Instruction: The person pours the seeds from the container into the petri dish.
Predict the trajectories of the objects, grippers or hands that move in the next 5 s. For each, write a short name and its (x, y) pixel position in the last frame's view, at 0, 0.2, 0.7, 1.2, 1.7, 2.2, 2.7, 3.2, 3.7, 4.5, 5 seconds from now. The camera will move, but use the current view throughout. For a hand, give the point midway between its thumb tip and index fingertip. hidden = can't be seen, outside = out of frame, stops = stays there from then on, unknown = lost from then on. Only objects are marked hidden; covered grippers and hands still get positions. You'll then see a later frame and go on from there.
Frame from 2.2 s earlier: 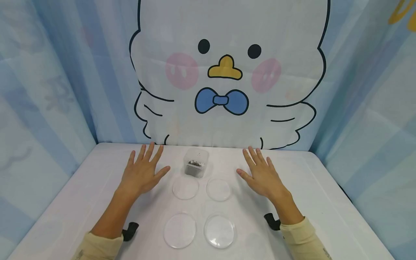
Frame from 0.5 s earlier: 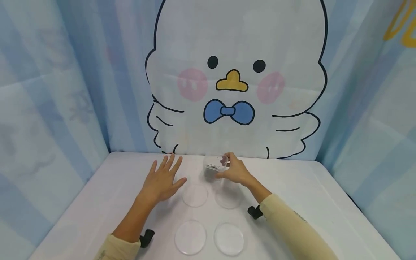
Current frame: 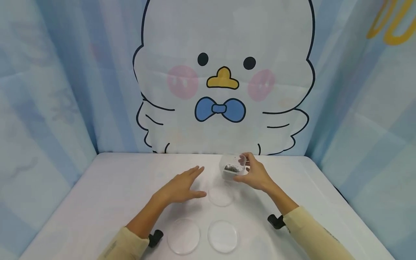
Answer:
clear square plastic container: (233, 167) (238, 167) (239, 172) (240, 175) (240, 176) (239, 177) (237, 178) (235, 178) stops
left hand: (205, 179) (214, 185) (223, 191) stops
right hand: (238, 165) (242, 167) (244, 172) (244, 174) (245, 175) (240, 176) (238, 178) (235, 179) stops

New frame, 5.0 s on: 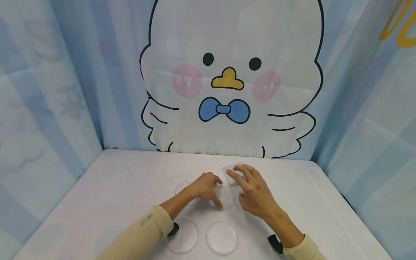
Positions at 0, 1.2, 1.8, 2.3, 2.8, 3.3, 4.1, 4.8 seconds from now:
clear square plastic container: (235, 178) (233, 178) (234, 177) (233, 177) (232, 178) (231, 177) (234, 180) (239, 168)
right hand: (235, 182) (236, 182) (235, 183) (235, 182) (233, 182) (232, 183) (234, 182) (244, 166)

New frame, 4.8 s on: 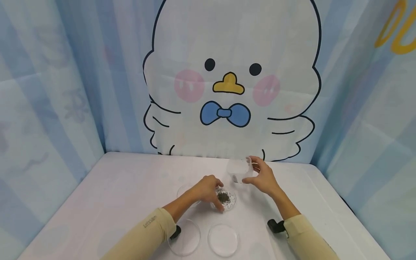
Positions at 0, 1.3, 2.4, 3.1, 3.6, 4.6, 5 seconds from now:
clear square plastic container: (240, 170) (231, 172) stops
clear round petri dish lid: (189, 196) hidden (190, 197) (195, 186) (209, 185) (224, 191) (227, 195)
left hand: (225, 197) (224, 193) (191, 195) (200, 184) (211, 185) (225, 190) (233, 196)
right hand: (245, 169) (245, 175) (228, 198) (228, 198) (228, 198) (238, 199) (249, 200)

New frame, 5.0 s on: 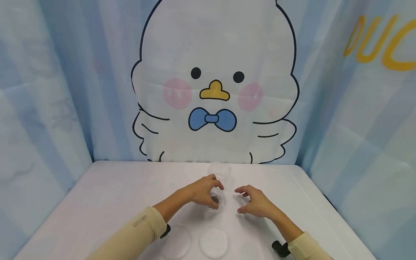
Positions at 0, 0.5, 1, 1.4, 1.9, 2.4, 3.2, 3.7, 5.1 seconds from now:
clear square plastic container: (220, 173) (220, 173) (220, 173) (219, 174) (230, 177) (241, 195) (236, 219) (227, 216) (221, 214)
left hand: (222, 197) (222, 202) (220, 205) (215, 232) (212, 233) stops
right hand: (237, 201) (239, 197) (231, 173) (225, 174) (236, 175) (246, 194) (231, 218) (227, 222) (224, 222)

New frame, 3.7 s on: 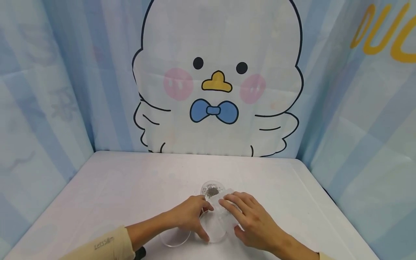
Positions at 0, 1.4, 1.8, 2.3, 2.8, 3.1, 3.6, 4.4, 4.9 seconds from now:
right hand: (228, 213) (224, 214) (224, 215) (224, 214) (223, 214) (222, 214) (222, 214) (221, 214) (219, 218)

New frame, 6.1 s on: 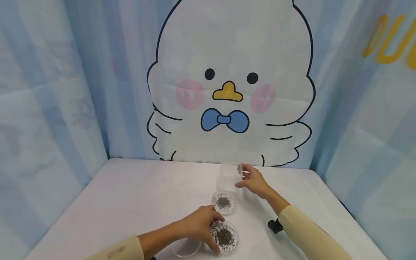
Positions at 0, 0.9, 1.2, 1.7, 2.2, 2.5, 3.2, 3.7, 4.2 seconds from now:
clear round petri dish lid: (186, 240) (186, 240) (186, 240) (183, 240) (185, 230) (195, 227) (218, 225) (227, 234) (225, 238)
left hand: (224, 235) (214, 224) (191, 234) (185, 237) (191, 225) (201, 222) (223, 222) (240, 233) (238, 243)
right hand: (238, 174) (243, 198) (231, 228) (229, 234) (229, 234) (229, 233) (248, 222) (258, 222) (258, 223)

